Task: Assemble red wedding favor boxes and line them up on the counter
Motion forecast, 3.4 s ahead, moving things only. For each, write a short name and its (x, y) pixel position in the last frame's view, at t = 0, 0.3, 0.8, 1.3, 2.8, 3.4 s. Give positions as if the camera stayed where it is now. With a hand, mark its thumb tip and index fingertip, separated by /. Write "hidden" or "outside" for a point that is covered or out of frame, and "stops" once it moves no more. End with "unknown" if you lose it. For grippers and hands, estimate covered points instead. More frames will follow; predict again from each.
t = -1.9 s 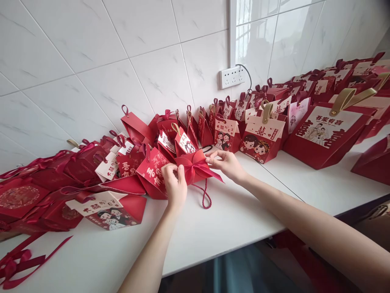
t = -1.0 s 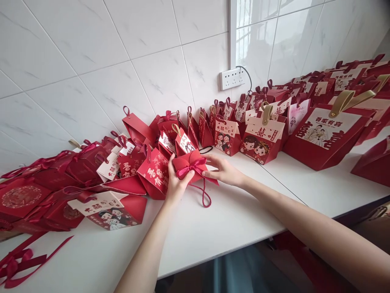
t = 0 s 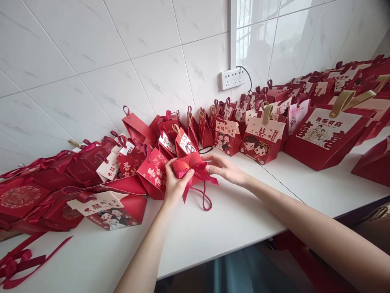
red favor box with ribbon bow and cord handle: (190, 168) (190, 168) (190, 168) (190, 168) (193, 167) (200, 159)
left hand: (191, 169)/(177, 160) (190, 168)/(177, 159) (176, 165)/(176, 171) (177, 165)/(176, 170) (202, 183)/(198, 186) (175, 170)/(178, 176)
right hand: (204, 169)/(200, 163) (203, 164)/(209, 168) (204, 163)/(210, 168) (203, 174)/(204, 157) (201, 185)/(205, 149) (218, 156)/(212, 151)

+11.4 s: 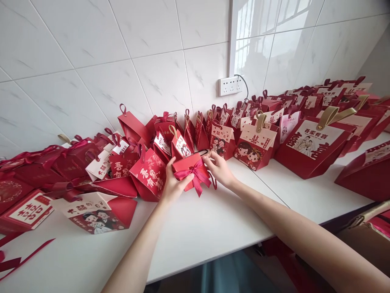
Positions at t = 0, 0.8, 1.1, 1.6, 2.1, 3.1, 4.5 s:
right hand: (203, 155)/(206, 161) (182, 186)/(188, 200) (187, 189)/(191, 202) (180, 195)/(189, 207) (180, 198)/(189, 207) (200, 184)/(210, 187) (199, 168)/(204, 164)

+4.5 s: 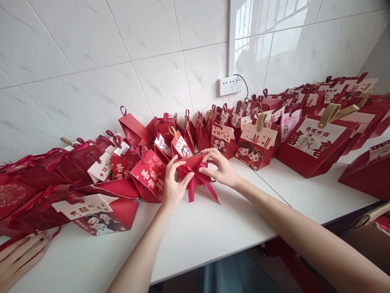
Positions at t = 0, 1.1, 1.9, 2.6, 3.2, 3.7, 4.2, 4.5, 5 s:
left hand: (192, 171)/(183, 162) (185, 168)/(181, 174) (183, 167)/(182, 171) (187, 170)/(183, 177) (200, 178)/(195, 182) stops
right hand: (199, 169)/(204, 164) (201, 162)/(209, 167) (203, 159)/(210, 165) (198, 184)/(196, 151) (193, 185)/(199, 148) stops

